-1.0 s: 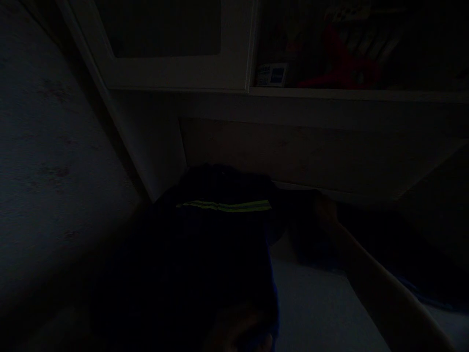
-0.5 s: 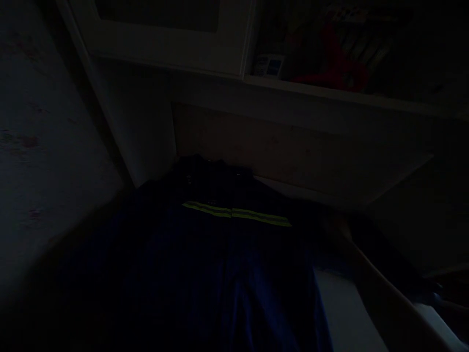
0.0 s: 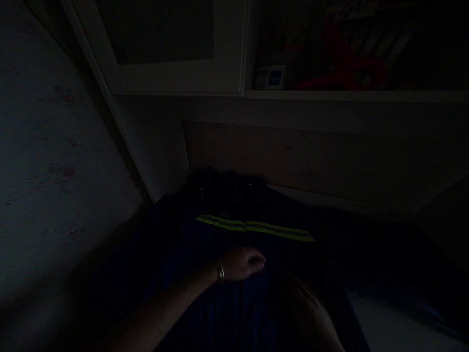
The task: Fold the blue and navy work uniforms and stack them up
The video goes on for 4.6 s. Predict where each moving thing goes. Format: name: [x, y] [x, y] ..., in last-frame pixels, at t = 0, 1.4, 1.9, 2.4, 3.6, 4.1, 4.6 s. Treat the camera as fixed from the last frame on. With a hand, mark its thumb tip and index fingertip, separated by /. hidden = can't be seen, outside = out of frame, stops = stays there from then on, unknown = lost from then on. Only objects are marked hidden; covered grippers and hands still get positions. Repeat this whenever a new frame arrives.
navy work jacket with reflective stripe: [238, 288] [235, 278] [237, 276] [240, 275] [237, 277] [252, 280] [240, 279]
left hand: [260, 265]/[260, 257] [172, 185]/[171, 180] [206, 206]/[206, 199] unknown
right hand: [288, 300]/[277, 285] [293, 287]/[284, 278] [292, 288]/[284, 276] [294, 288]/[286, 279] [291, 288]/[284, 281] unknown

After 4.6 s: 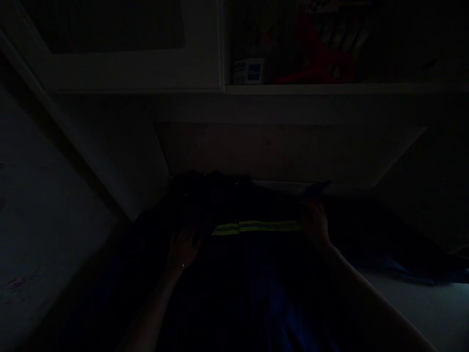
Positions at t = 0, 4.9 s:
navy work jacket with reflective stripe: [242, 284] [297, 266]
left hand: [201, 239]/[196, 228] [178, 235]/[174, 226]
right hand: [305, 216]/[298, 205] [292, 227]/[289, 228]

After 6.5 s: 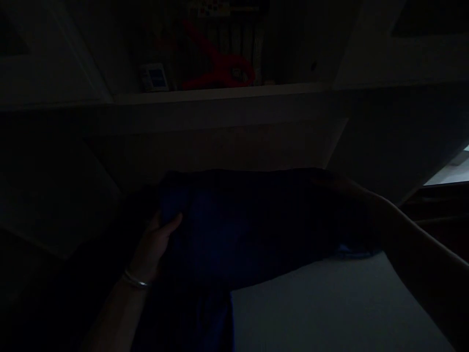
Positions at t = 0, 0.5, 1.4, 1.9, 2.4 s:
navy work jacket with reflective stripe: [253, 227] [301, 222] [227, 270] stops
navy work jacket with reflective stripe: [180, 321] [180, 321] [109, 318] outside [197, 313]
left hand: [195, 209]/[188, 200] [236, 251]/[233, 243] outside/[155, 337] outside [216, 287]/[222, 278]

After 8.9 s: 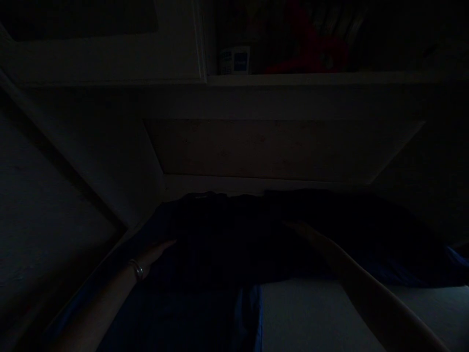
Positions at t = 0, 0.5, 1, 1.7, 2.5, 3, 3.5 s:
navy work jacket with reflective stripe: [234, 244] [268, 223] [432, 229] [366, 282] stops
blue work shirt with thin yellow stripes: [183, 318] [183, 318] [183, 318] [169, 304] [241, 305] [242, 305] [237, 306]

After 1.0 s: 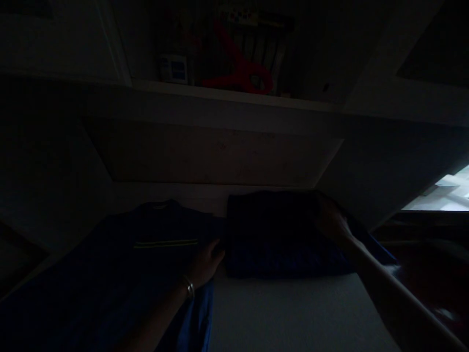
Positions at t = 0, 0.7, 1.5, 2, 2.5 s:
navy work jacket with reflective stripe: [289, 237] [218, 300] stops
blue work shirt with thin yellow stripes: [139, 284] [89, 345] [189, 319] [193, 321] [183, 324]
left hand: [226, 250]/[222, 239] outside/[146, 343] [204, 314]/[207, 288] [83, 266]/[87, 269] [138, 265]/[143, 252]
right hand: [309, 209]/[314, 194] [201, 259]/[211, 243] [253, 224]/[259, 207] unknown

